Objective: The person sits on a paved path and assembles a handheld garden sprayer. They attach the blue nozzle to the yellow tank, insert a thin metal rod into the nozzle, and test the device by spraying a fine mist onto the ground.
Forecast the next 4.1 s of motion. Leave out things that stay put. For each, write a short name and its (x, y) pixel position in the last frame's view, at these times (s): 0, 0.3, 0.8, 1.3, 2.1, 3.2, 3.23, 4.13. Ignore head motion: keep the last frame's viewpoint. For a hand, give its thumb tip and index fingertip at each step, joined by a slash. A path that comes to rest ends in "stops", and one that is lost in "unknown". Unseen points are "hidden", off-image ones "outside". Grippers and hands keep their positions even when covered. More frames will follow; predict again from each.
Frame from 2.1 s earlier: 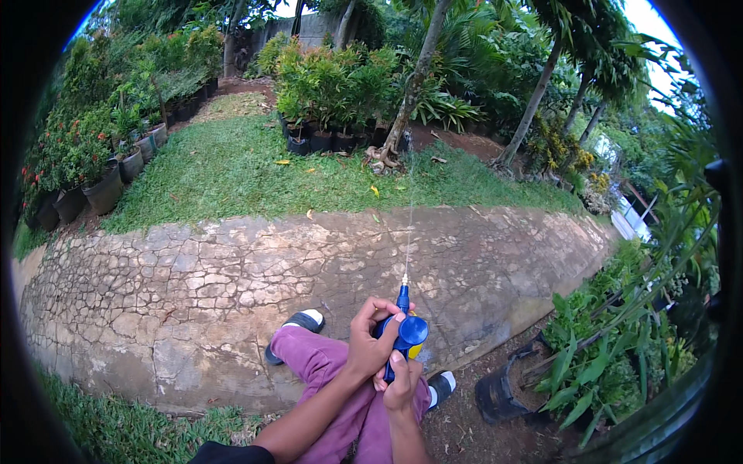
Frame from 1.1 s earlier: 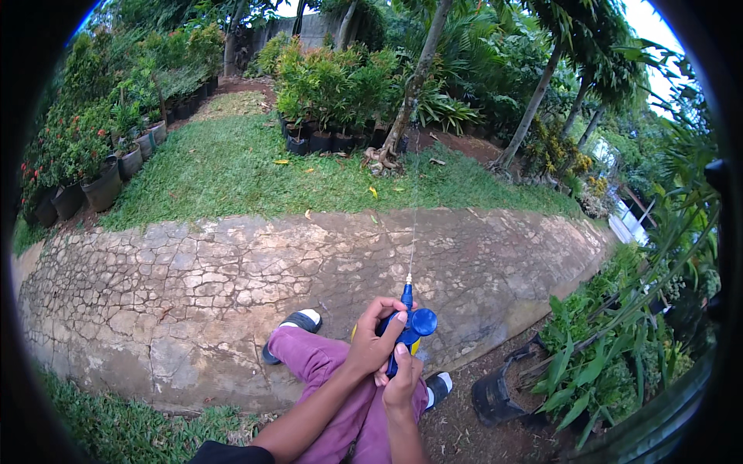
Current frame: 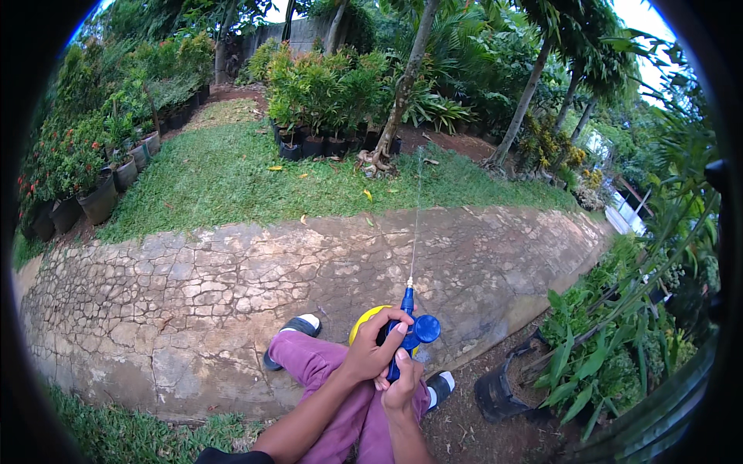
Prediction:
left hand: (407, 324)/(411, 316) (406, 322)/(409, 316) (402, 324)/(406, 318) (404, 326)/(408, 320) (403, 329)/(407, 324) (388, 340)/(392, 331) (386, 339)/(389, 331) (379, 333)/(384, 329)
right hand: (407, 348)/(388, 364) (406, 348)/(388, 369) (403, 349)/(386, 369) (404, 351)/(386, 372) (403, 354)/(385, 375) (389, 368)/(371, 383) (387, 368)/(369, 384) (383, 369)/(372, 385)

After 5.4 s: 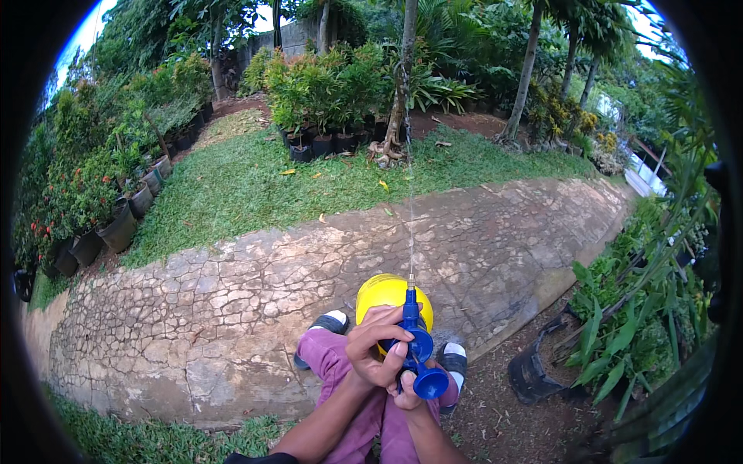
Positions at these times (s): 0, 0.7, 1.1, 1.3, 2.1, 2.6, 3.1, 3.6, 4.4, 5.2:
yellow and blue garden sprayer: (404, 325) (405, 325) (405, 324) (405, 324) (404, 323) (387, 326) (364, 328) (367, 327) (387, 321) (397, 329)
left hand: (404, 343)/(405, 332) (401, 334)/(404, 324) (400, 334)/(404, 323) (401, 328)/(403, 320) (398, 326)/(402, 318) (370, 322)/(375, 317) (332, 315)/(338, 307) (339, 314)/(344, 308) (354, 287)/(365, 273) (417, 281)/(394, 309)
right hand: (392, 375)/(394, 381) (413, 366)/(393, 378) (410, 365)/(393, 376) (408, 362)/(392, 372) (409, 358)/(391, 370) (389, 359)/(379, 377) (371, 364)/(367, 380) (375, 361)/(371, 380) (380, 336)/(377, 356) (359, 349)/(368, 356)

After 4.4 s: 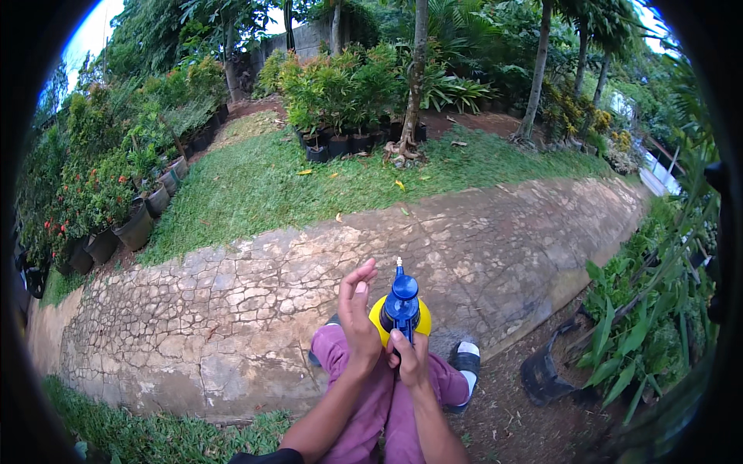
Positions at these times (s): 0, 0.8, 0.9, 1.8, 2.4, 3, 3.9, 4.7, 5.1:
left hand: (368, 282)/(379, 269) (430, 276)/(407, 303) (414, 243)/(389, 284) (429, 227)/(396, 287) (428, 210)/(400, 277) (426, 249)/(411, 284) (363, 271)/(379, 277) (394, 305)/(407, 311) (382, 309)/(395, 313)
right hand: (394, 332)/(390, 351) (372, 344)/(381, 351) (375, 346)/(385, 354) (376, 351)/(387, 358) (377, 348)/(390, 356) (379, 346)/(389, 355) (413, 356)/(404, 371) (406, 364)/(403, 381) (401, 364)/(399, 380)

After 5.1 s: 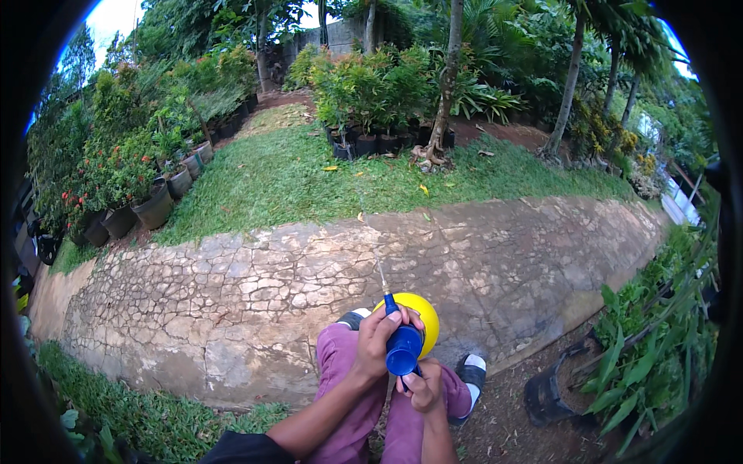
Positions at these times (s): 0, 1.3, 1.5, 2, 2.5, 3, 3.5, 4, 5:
left hand: (396, 315)/(408, 321) (400, 312)/(413, 320) (401, 311)/(414, 319) (395, 307)/(409, 315) (391, 309)/(403, 316) (402, 317)/(404, 320) (407, 325)/(407, 325) (403, 310)/(409, 314) (402, 305)/(410, 298)
right hand: (408, 372)/(404, 387) (408, 365)/(403, 386) (409, 364)/(402, 384) (406, 362)/(400, 382) (394, 366)/(391, 387) (392, 370)/(388, 391) (396, 373)/(391, 393) (399, 363)/(393, 386) (402, 352)/(393, 380)

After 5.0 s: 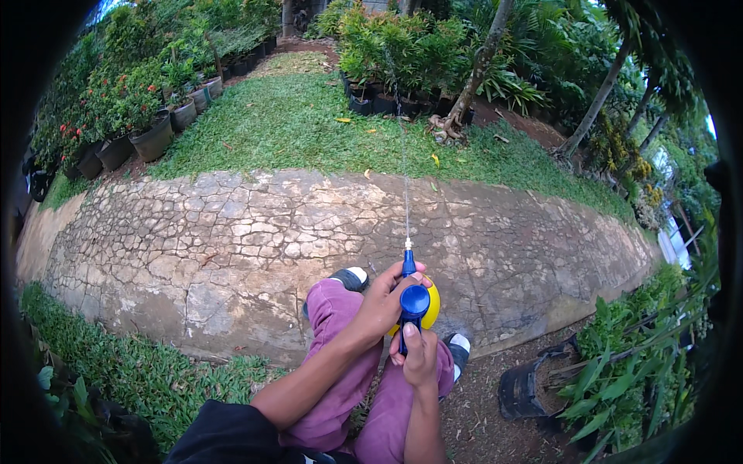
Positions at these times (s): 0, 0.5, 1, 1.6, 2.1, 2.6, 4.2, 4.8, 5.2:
yellow and blue garden sprayer: (414, 303) (414, 301) (407, 301) (408, 300) (406, 300) (406, 299) (253, 274) (228, 294) (204, 306)
left hand: (418, 274)/(425, 268) (420, 277)/(422, 265) (410, 276)/(413, 263) (410, 273)/(414, 263) (407, 273)/(412, 265) (408, 273)/(414, 268) (239, 260)/(240, 242) (212, 274)/(213, 259) (182, 295)/(184, 271)
right hand: (411, 324)/(394, 352) (414, 319)/(396, 348) (409, 318)/(393, 346) (409, 316)/(392, 344) (408, 315)/(390, 344) (409, 315)/(391, 344) (260, 311)/(272, 334) (237, 321)/(252, 346) (210, 342)/(226, 366)

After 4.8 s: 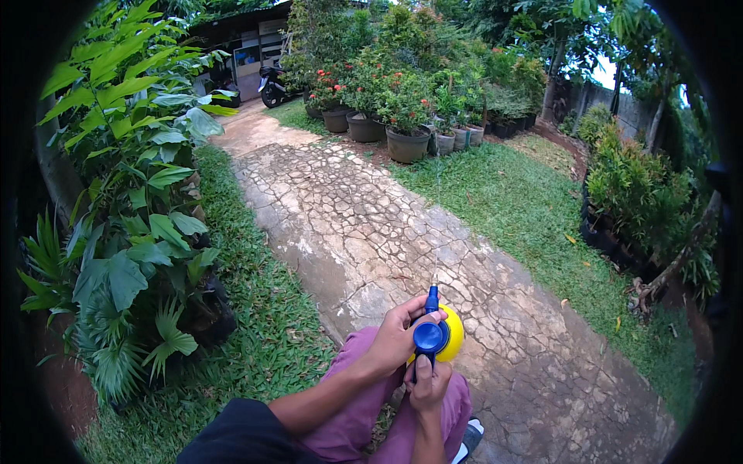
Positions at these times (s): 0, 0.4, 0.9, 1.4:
yellow and blue garden sprayer: (433, 334) (414, 329) (412, 322) (420, 319)
left hand: (439, 314)/(441, 300) (408, 311)/(418, 294) (410, 314)/(414, 290) (419, 309)/(419, 282)
right hand: (425, 357)/(410, 378) (393, 354)/(382, 375) (398, 355)/(386, 377) (409, 345)/(393, 368)

